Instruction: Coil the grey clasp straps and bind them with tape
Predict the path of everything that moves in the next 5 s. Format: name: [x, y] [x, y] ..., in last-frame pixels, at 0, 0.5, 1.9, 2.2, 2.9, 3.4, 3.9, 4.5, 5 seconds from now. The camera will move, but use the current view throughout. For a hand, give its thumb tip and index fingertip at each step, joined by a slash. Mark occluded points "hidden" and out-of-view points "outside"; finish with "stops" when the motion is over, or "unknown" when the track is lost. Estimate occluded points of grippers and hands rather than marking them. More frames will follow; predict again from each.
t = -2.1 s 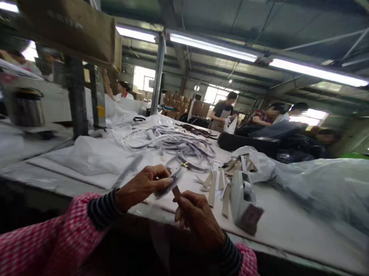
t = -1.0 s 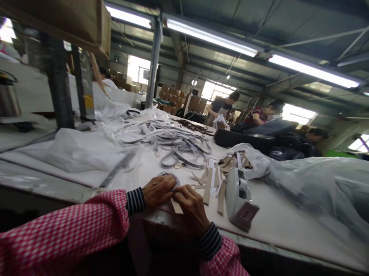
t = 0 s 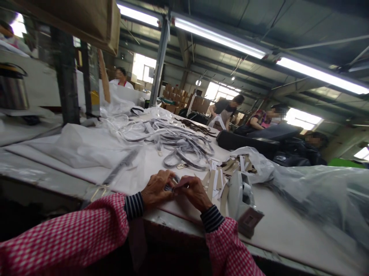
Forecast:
grey clasp strap: [172, 182] [172, 179] [177, 188] [176, 185] [174, 186] [171, 183] [173, 178] stops
paper band strip: [180, 186] [182, 173] [178, 186] [177, 187] [173, 186] [170, 184] hidden hidden hidden
left hand: [175, 194]/[176, 179] [177, 189]/[175, 189] [177, 186]/[173, 190] [176, 187]/[173, 190] [174, 189]/[174, 178] [174, 188]/[172, 178] [173, 185]/[172, 179] [172, 188]/[171, 185] [174, 188]/[171, 188]
right hand: [176, 187]/[175, 192] [178, 184]/[176, 181] [182, 181]/[180, 185] [196, 174]/[194, 179] [174, 184]/[173, 182] [176, 185]/[175, 185] [176, 190]/[172, 189] [180, 201]/[172, 191] [178, 201]/[171, 190]

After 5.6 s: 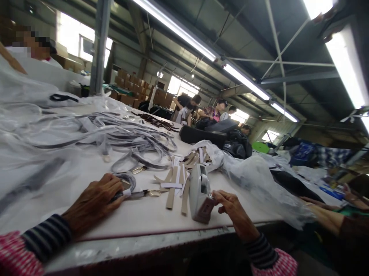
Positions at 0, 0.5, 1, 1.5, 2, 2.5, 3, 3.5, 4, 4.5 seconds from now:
grey clasp strap: [126, 186] [128, 181] [129, 181] [126, 177] [123, 172] [121, 169] [123, 172] [126, 173] [124, 186] [127, 185]
paper band strip: [127, 193] [130, 188] [130, 187] [129, 182] [128, 176] [124, 175] [124, 175] [128, 175] hidden hidden
piece of clear tape: hidden hidden [212, 191] [208, 212] [127, 190] [123, 175] [124, 175] [128, 175] hidden hidden
left hand: [123, 196]/[123, 195] [126, 189]/[126, 191] [127, 189]/[125, 191] [127, 185]/[125, 185] [126, 178]/[122, 181] [123, 178]/[121, 180] [123, 176]/[120, 181] [124, 174]/[120, 181] [127, 192]/[123, 193] [129, 191]/[129, 187]
right hand: [215, 191]/[210, 199] [209, 192]/[210, 198] [215, 196]/[216, 200] [207, 214]/[215, 224] [128, 185]/[131, 196] [124, 172]/[129, 184] [127, 171]/[127, 186] [131, 182]/[128, 177] [130, 194]/[122, 191] [130, 194]/[128, 190]

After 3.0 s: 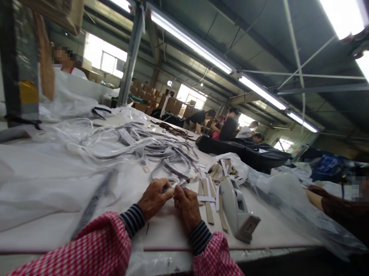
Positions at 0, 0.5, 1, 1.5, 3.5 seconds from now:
grey clasp strap: [172, 185] [175, 186] [171, 198] [176, 197] [180, 205]
left hand: [173, 189]/[170, 193] [175, 187]/[170, 194] [174, 205]/[171, 205] [180, 204]/[179, 201] unknown
right hand: [177, 184]/[175, 199] [180, 195]/[178, 190] [177, 207]/[172, 204] [178, 207]/[176, 203] [176, 204]/[176, 207]

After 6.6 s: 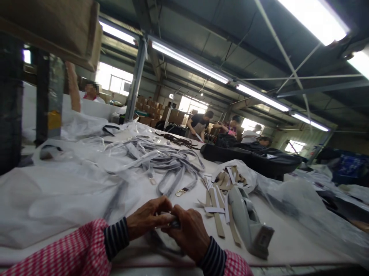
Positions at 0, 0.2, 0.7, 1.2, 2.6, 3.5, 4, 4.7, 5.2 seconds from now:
grey clasp strap: [171, 225] [171, 221] [176, 218] [172, 214] outside [202, 273] [188, 234] outside [209, 267]
left hand: [173, 218]/[171, 215] [174, 212]/[168, 225] [174, 208]/[167, 220] [169, 210]/[169, 227] outside [202, 260]/[198, 265] [184, 214]/[181, 219] outside/[214, 275] [185, 242]/[163, 244]
right hand: [164, 229]/[172, 220] [165, 224]/[170, 210] [185, 225]/[182, 225] [178, 201]/[176, 204] outside unknown

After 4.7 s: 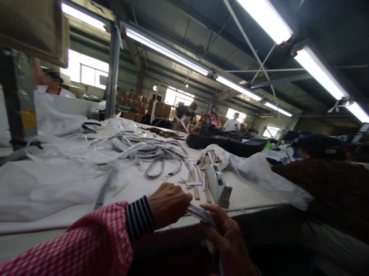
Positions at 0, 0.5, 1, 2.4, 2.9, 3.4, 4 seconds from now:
grey clasp strap: [199, 213] [179, 206] [181, 210] [181, 207] [183, 221] [172, 219] [187, 210]
left hand: [189, 215]/[182, 209] [161, 192]/[148, 198] [160, 201]/[148, 208] [163, 210]/[161, 217] unknown
right hand: [202, 221]/[200, 209] [209, 215]/[203, 209] [207, 219]/[200, 215] [205, 207]/[203, 215] [210, 212]/[207, 218] unknown

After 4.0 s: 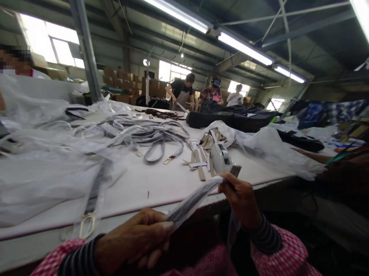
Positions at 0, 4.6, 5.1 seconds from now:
grey clasp strap: [193, 201] [160, 185] [149, 161]
left hand: [175, 222]/[167, 250] [158, 161]/[172, 169] [141, 147]/[155, 147]

